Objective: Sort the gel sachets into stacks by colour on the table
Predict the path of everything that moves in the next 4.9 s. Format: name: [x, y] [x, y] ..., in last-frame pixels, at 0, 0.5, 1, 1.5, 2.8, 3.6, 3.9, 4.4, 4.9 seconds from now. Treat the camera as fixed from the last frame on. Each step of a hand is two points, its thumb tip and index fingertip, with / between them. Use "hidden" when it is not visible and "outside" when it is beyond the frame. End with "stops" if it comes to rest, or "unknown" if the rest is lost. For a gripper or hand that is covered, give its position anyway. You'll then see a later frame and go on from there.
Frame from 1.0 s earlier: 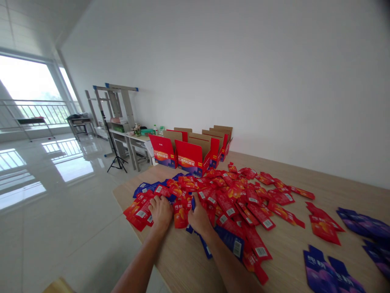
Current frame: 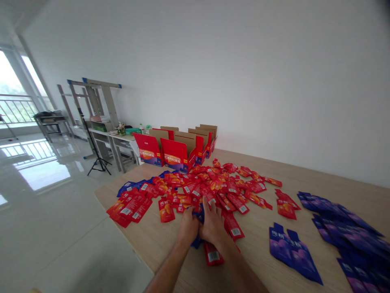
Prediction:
small bunch of blue sachets: [198, 221] [198, 241] [192, 228] stops
handful of red sachets: [177, 180] [177, 180] [177, 180] [173, 179] [200, 178] [200, 184] [195, 179] stops
left hand: [192, 217]/[194, 208] [194, 214]/[198, 207] [171, 192]/[175, 183] [168, 179]/[166, 174] unknown
right hand: [200, 221]/[206, 198] [202, 232]/[196, 206] [177, 193]/[175, 186] [174, 186]/[173, 175] [205, 177]/[216, 167] [203, 183]/[204, 179] [184, 187]/[181, 182] [178, 193]/[175, 187] [181, 191]/[177, 182]

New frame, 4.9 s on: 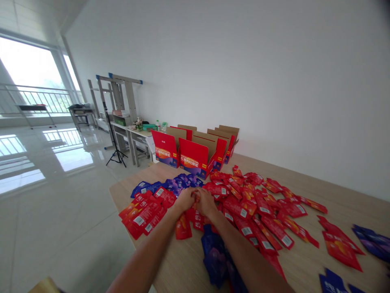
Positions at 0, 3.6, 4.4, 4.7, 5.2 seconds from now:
large bunch of blue sachets: [185, 182] [245, 253] [240, 252] stops
bunch of red sachets: [143, 214] [143, 214] [143, 214] [143, 214] [152, 208]
right hand: [200, 202]/[196, 190] [258, 254]/[249, 224] [230, 227]/[221, 215] [200, 216]/[193, 208] [172, 218]/[166, 203]

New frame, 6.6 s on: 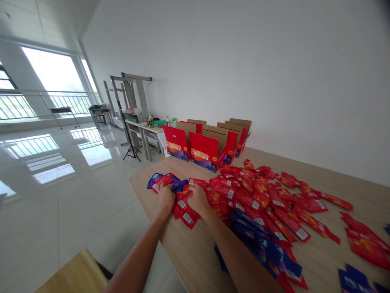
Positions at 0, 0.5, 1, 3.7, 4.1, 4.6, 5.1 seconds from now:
handful of blue sachets: [179, 186] [188, 177] [206, 185] [258, 211] [308, 256] [278, 253] [259, 227]
blue gel sachet: [154, 180] [154, 180] [154, 180] [239, 184] [316, 276] hidden hidden
left hand: [170, 192]/[174, 185] [180, 180]/[181, 176] [186, 187]/[189, 184] [222, 180]/[220, 180] [295, 264]/[300, 267] outside/[279, 248] [256, 239]/[255, 209]

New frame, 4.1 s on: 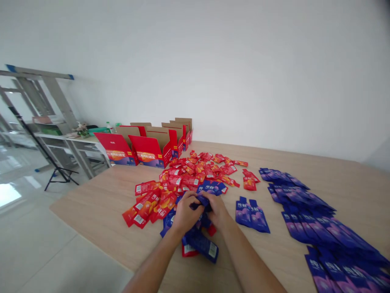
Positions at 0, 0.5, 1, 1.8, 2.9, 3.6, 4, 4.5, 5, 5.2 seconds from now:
handful of blue sachets: [206, 198] [197, 207] [190, 196] [201, 203] [195, 200] stops
blue gel sachet: hidden hidden hidden hidden [236, 206] [240, 204] [241, 204] [243, 204] [248, 201] [247, 198]
left hand: [200, 206]/[202, 206] [200, 231]/[196, 202] [186, 204]/[184, 184] [195, 195]/[199, 185] [225, 195]/[224, 204] [236, 205]/[233, 198] [243, 215]/[238, 206] [245, 227]/[249, 214] [250, 220]/[252, 210] [251, 216]/[252, 207]
right hand: [202, 192]/[204, 194] [208, 208]/[206, 188] [190, 202]/[197, 185] [206, 214]/[209, 193] [230, 216]/[231, 218] [259, 230]/[251, 210] [262, 237]/[248, 214] [262, 234]/[249, 217] [268, 233]/[254, 211] [267, 230]/[254, 208]

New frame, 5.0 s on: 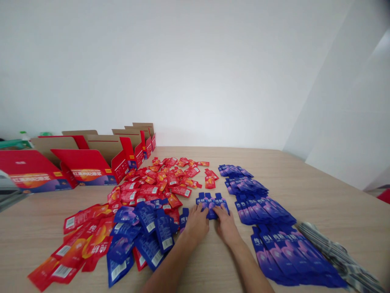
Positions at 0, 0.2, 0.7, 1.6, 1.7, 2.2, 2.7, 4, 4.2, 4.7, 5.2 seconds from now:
blue gel sachet: [184, 218] [184, 218] [184, 218] [186, 220] [186, 221] [194, 206] [194, 202] [195, 198] stops
blue gel sachet: hidden hidden hidden hidden hidden hidden hidden [171, 245] [173, 239] [193, 204] [189, 203]
left hand: [207, 219]/[209, 208] [207, 214]/[210, 204] [203, 216]/[204, 200] [186, 203]/[185, 202] [185, 201]/[184, 205] [190, 211]/[187, 199] [190, 213]/[195, 205] [173, 216]/[182, 210] [176, 214]/[184, 209] [194, 212]/[195, 208] [193, 213]/[193, 210]
right hand: [223, 226]/[212, 208] [222, 223]/[212, 205] [219, 224]/[211, 204] [191, 214]/[194, 224] [190, 216]/[196, 225] [199, 209]/[199, 211] [202, 212]/[197, 205] [176, 245]/[176, 230] [175, 247]/[176, 222] [197, 207]/[197, 203] [193, 212]/[197, 221]

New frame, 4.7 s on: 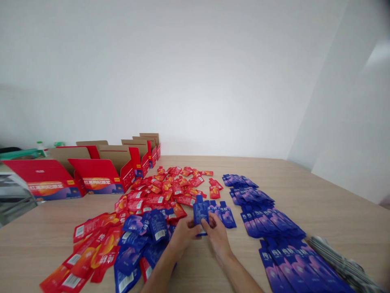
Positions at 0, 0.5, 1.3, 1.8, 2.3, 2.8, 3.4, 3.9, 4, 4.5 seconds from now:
blue gel sachet: [200, 214] [196, 212] [199, 232] [199, 223] [195, 208] [197, 207] [200, 206] [195, 208] stops
left hand: [201, 222]/[202, 218] [200, 224]/[200, 220] [196, 215]/[195, 225] [200, 227]/[201, 217] [190, 212]/[190, 206] [192, 219]/[197, 211] [193, 210]/[194, 206] [189, 209]/[190, 201] [188, 210]/[188, 200] [195, 225]/[200, 211]
right hand: [204, 217]/[204, 213] [200, 222]/[204, 231] [203, 218]/[205, 230] [205, 217]/[200, 223] [201, 224]/[197, 214] [200, 226]/[197, 217] [201, 226]/[198, 215] [202, 226]/[197, 216] [203, 226]/[197, 216] [203, 226]/[199, 213]

